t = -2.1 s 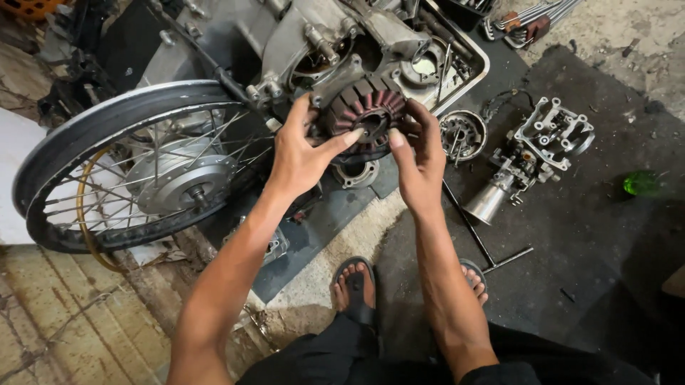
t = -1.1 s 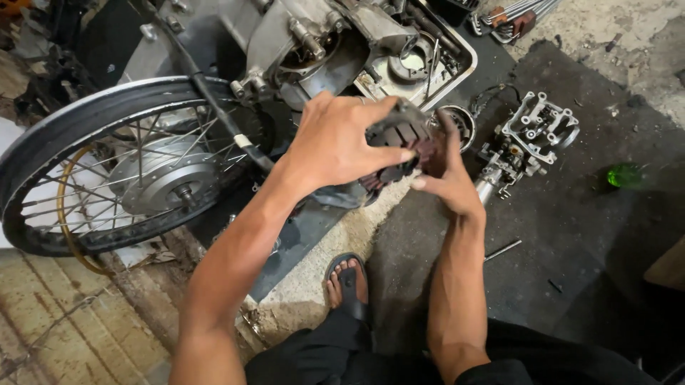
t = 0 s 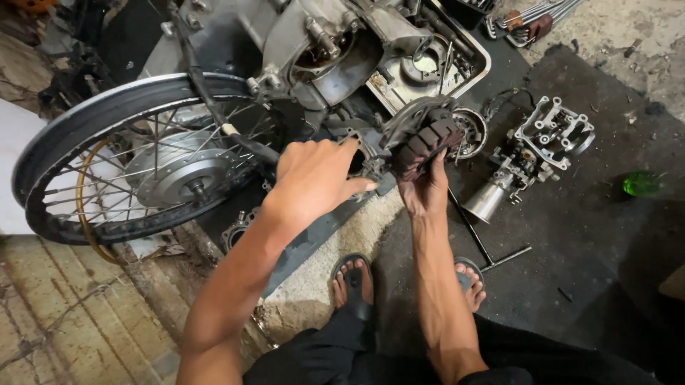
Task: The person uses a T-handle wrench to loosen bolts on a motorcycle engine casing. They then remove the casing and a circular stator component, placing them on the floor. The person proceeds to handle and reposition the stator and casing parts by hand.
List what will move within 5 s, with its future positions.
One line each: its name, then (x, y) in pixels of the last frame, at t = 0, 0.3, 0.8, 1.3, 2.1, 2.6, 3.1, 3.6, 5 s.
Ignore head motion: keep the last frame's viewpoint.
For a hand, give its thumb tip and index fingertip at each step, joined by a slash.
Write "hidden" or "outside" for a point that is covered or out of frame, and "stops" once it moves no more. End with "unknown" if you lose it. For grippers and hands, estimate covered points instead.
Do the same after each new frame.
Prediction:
stator assembly with metal cover plate and attached cable: (424, 139) (420, 136) (412, 132) (385, 116) (355, 90) (371, 98) (370, 116) (364, 118) (373, 104)
left hand: (364, 187)/(345, 152) (351, 179)/(339, 174) (332, 177)/(325, 177) (316, 178)/(308, 168) (313, 172)/(296, 163) (347, 140)/(325, 108) (368, 162)/(346, 80) (366, 155)/(341, 94) (368, 128)/(341, 72)
right hand: (443, 150)/(432, 151) (450, 146)/(420, 149) (435, 146)/(393, 128) (416, 124)/(384, 118) (377, 94)/(371, 80) (353, 122)/(405, 64) (353, 152)/(395, 46) (355, 163)/(379, 63) (379, 150)/(386, 140)

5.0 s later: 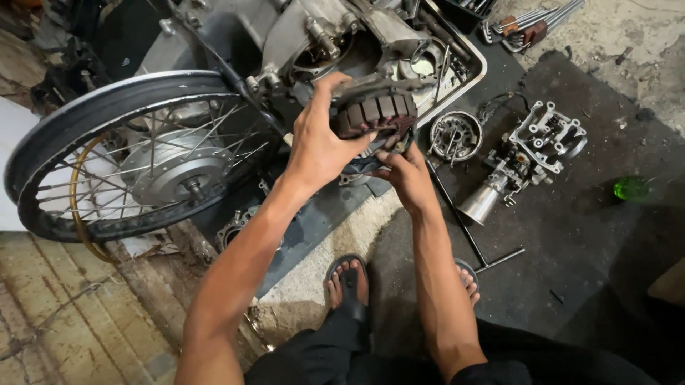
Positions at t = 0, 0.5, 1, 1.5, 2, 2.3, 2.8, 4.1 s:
stator assembly with metal cover plate and attached cable: (377, 109) (378, 111) (354, 120) (395, 187) (400, 189) (396, 178) (365, 125) (440, 139)
left hand: (372, 132)/(348, 77) (377, 140)/(347, 87) (352, 139)/(320, 88) (379, 196)/(404, 160) (384, 200)/(404, 162) (375, 184)/(394, 148) (358, 143)/(352, 87) (382, 153)/(368, 106)
right hand: (381, 154)/(388, 145) (396, 135)/(400, 119) (375, 154)/(378, 144) (377, 192)/(376, 180) (387, 192)/(384, 182) (390, 188)/(388, 178) (385, 163)/(393, 146) (440, 157)/(452, 140)

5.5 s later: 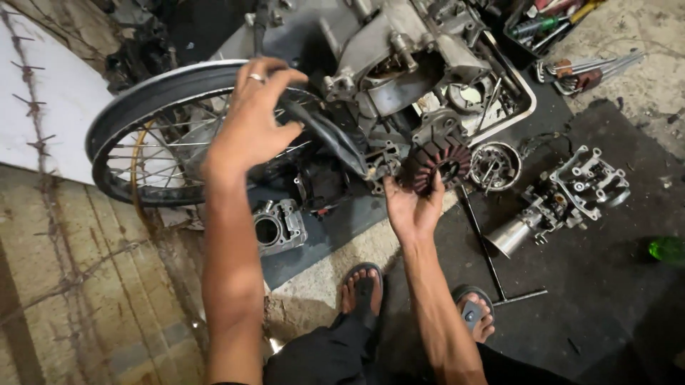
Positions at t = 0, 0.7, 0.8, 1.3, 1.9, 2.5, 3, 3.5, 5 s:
stator assembly with metal cover plate and attached cable: (439, 157) (442, 156) (437, 154) (429, 145) (419, 118) (427, 111) (427, 123) (431, 128) (417, 91)
left hand: (292, 127)/(304, 81) (254, 9)/outside (252, 9)/outside (260, 19)/(264, 13) (420, 136)/(377, 98) (427, 133)/(414, 76) (430, 144)/(421, 97) (418, 146)/(417, 106) (365, 144)/(357, 126)
right hand: (436, 170)/(432, 169) (441, 173)/(433, 172) (442, 166)/(429, 167) (430, 161)/(418, 164) (418, 146)/(407, 140) (422, 146)/(401, 134) (454, 145)/(448, 140) (424, 128)/(444, 132) (403, 97)/(447, 82)

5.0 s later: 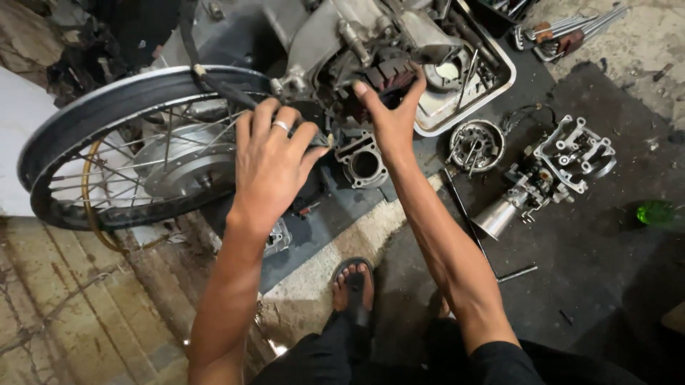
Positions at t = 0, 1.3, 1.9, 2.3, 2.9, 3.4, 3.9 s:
stator assembly with metal cover plate and attached cable: (377, 79) (406, 153) (426, 154) (435, 165) (433, 175) (421, 173) (421, 175)
left hand: (321, 148)/(309, 130) (333, 157)/(318, 133) (396, 144)/(390, 133) (411, 204)/(400, 166) (408, 222)/(394, 160) (411, 216)/(387, 150) (406, 218)/(386, 150)
right hand: (361, 89)/(410, 65) (386, 156)/(439, 147) (383, 173)/(472, 149) (516, 175)/(488, 126) (505, 156)/(504, 140) (491, 157)/(487, 138) (489, 153)/(483, 130)

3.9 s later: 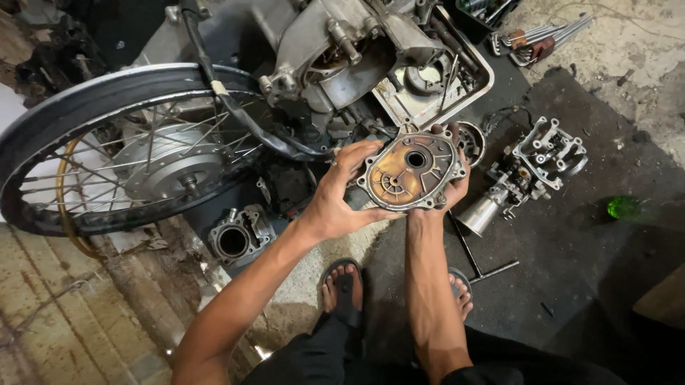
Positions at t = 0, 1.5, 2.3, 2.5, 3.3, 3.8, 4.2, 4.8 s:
stator assembly with metal cover plate and attached cable: (409, 171) (408, 167) (407, 162) (408, 160) (434, 156) (508, 146) (505, 144) (600, 192)
left hand: (397, 213)/(376, 146) (391, 210)/(373, 143) (394, 205)/(371, 138) (397, 194)/(374, 133) (376, 184)/(375, 111) (336, 161)/(336, 146) (386, 175)/(388, 169) (319, 120)/(316, 126)
right hand: (472, 149)/(465, 127) (466, 143)/(452, 116) (466, 143)/(447, 118) (467, 144)/(436, 119) (483, 166)/(441, 129) (555, 169)/(519, 123) (512, 180)/(539, 154) (640, 261)/(622, 163)

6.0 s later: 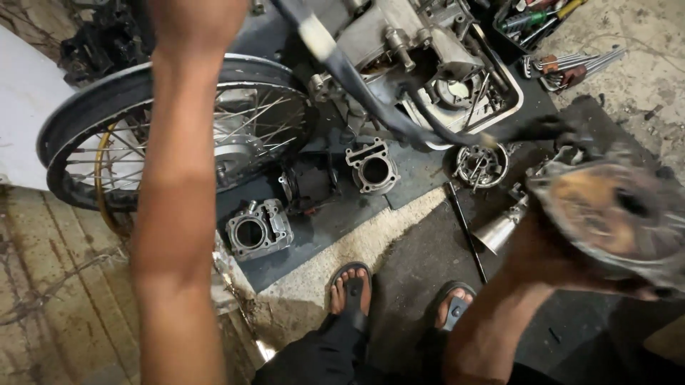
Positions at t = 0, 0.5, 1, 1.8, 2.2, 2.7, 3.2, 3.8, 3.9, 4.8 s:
stator assembly with metal cover plate and attached cable: (608, 222) (676, 225) (671, 220) (668, 285) (512, 178) (427, 167) (427, 157) (429, 117) (427, 106) (441, 108)
right hand: (562, 257)/(597, 201) (603, 209)/outside outside (586, 232)/outside (450, 197)/(553, 152) (389, 192)/(466, 145) (393, 189)/(466, 135) (391, 142)/(470, 98) (388, 133)/(464, 90) (421, 136)/(477, 94)

